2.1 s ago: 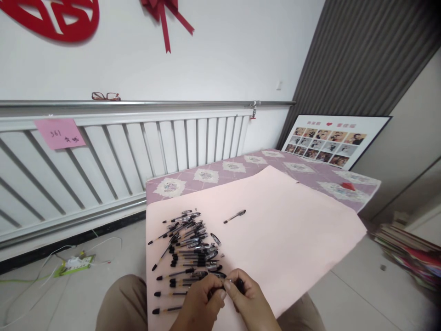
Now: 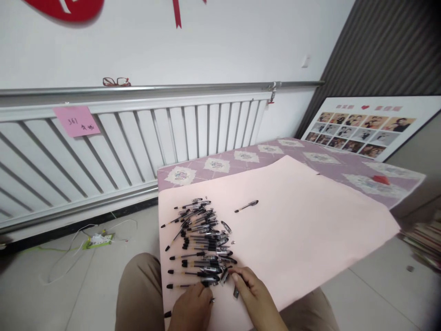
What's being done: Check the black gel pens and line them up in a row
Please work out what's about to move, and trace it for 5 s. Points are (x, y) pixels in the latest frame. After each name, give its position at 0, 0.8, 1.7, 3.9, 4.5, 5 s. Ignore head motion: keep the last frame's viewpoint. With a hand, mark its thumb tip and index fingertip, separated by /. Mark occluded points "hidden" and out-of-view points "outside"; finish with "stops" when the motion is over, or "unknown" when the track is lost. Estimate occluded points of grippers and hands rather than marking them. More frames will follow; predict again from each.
black gel pen: (190, 307) (196, 282) (196, 274) hidden hidden (196, 276)
black gel pen: (247, 206) (247, 206) (247, 206) (247, 206) (238, 232) (213, 265)
left hand: (205, 301)/(210, 299) (210, 277)/(214, 278) (212, 271)/(215, 271) unknown
right hand: (232, 273)/(226, 271) (226, 269)/(225, 261) (235, 268)/(230, 266) (258, 208)/(249, 199) (245, 242)/(242, 246) (219, 275)/(218, 285)

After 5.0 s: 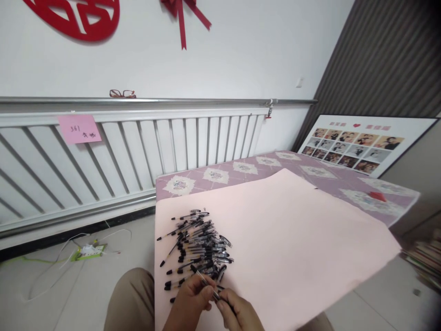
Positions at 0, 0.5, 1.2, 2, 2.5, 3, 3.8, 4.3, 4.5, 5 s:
black gel pen: (192, 295) (192, 295) (192, 295) (192, 295) (192, 295) hidden hidden (200, 300) (211, 313) (207, 320)
black gel pen: (209, 286) (204, 285) (212, 284) (217, 296) (214, 301) (232, 299) (261, 295) (243, 301) (239, 313) (234, 316)
left hand: (213, 285)/(214, 287) (211, 283)/(211, 285) (216, 273)/(216, 276) (217, 272)/(219, 275) (215, 270)/(216, 276) (215, 290)/(223, 272) (207, 284)/(209, 291) (212, 309)/(220, 304) (213, 318)/(216, 325) (209, 323)/(211, 329)
right hand: (216, 297)/(214, 309) (216, 303)/(213, 309) (217, 296)/(207, 307) (224, 297)/(209, 298) unknown

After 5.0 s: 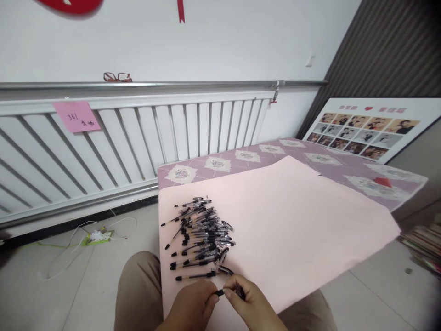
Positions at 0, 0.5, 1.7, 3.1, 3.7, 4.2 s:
black gel pen: (212, 295) (208, 296) (203, 293) (194, 291) (193, 291) (196, 287)
black gel pen: (238, 291) (232, 292) (232, 290) (229, 283) stops
left hand: (214, 298)/(216, 303) (210, 295)/(212, 302) (204, 294)/(207, 294) (209, 285)/(213, 288) (210, 286)/(213, 288) (213, 283)/(216, 285)
right hand: (224, 286)/(228, 294) (222, 292)/(225, 296) (229, 291)/(226, 290) (230, 285)/(221, 279) (233, 281)/(225, 276) (232, 282)/(229, 281)

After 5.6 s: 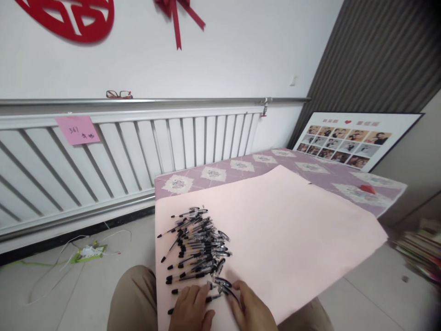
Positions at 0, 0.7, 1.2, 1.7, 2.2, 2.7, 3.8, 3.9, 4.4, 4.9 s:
black gel pen: (231, 293) (230, 301) (230, 301) (230, 301) (225, 288) (238, 280) (234, 277) (234, 277) hidden hidden
left hand: (205, 304)/(207, 284) (193, 228)/(183, 191) (193, 265)/(193, 230) (201, 316)/(210, 309) (209, 296)/(212, 299) (209, 294)/(212, 298) (207, 295)/(210, 296) (207, 295)/(210, 295) (203, 287)/(207, 288) (206, 279)/(207, 281)
right hand: (233, 293)/(230, 287) (239, 224)/(240, 190) (241, 256)/(236, 227) (239, 299)/(234, 295) (229, 292)/(227, 291) (240, 283)/(237, 281) (237, 282)/(233, 279) (238, 282)/(233, 281) (231, 282)/(226, 281) (226, 278)/(224, 280)

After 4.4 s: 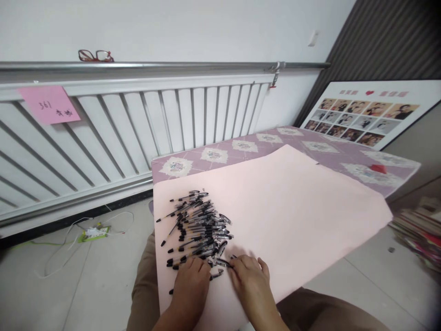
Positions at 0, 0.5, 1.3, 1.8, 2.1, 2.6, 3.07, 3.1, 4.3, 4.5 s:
left hand: (205, 270)/(209, 271) (208, 262)/(209, 264) (206, 262)/(207, 262) (210, 279)/(213, 276) (209, 278)/(212, 278) (209, 279)/(212, 277) (208, 281)/(213, 281) (208, 280)/(213, 280) (207, 280)/(211, 279) (210, 280)/(213, 270)
right hand: (233, 266)/(229, 265) (228, 261)/(226, 263) (235, 261)/(230, 258) (233, 266)/(228, 268) (227, 274)/(218, 266) (226, 272)/(217, 265) (242, 263)/(239, 258) stops

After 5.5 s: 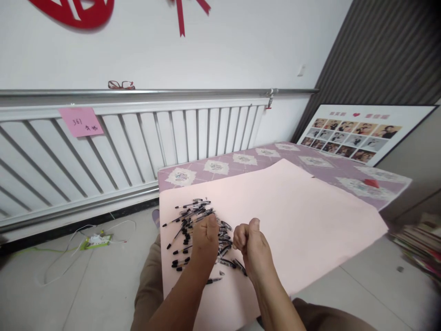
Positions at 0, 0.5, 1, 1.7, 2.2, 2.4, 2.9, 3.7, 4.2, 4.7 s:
black gel pen: (198, 284) (198, 284) (198, 284) (200, 279) (196, 271) (196, 270) (198, 273) (202, 280) (202, 282) (202, 285)
left hand: (213, 214)/(214, 234) (206, 277)/(211, 277) (211, 280)/(213, 281) (210, 275)/(213, 277) (207, 266)/(207, 268) (207, 267)/(208, 268) (207, 270)/(209, 271) (210, 280)/(216, 276) (211, 283)/(216, 279) (211, 285)/(216, 285)
right hand: (256, 218)/(244, 244) (228, 266)/(224, 270) (238, 261)/(234, 263) (245, 258)/(241, 260) (227, 268)/(223, 272) (224, 271)/(219, 271) (223, 271)/(223, 274) (223, 270)/(221, 269) (223, 276)/(218, 276) (223, 279)/(219, 279)

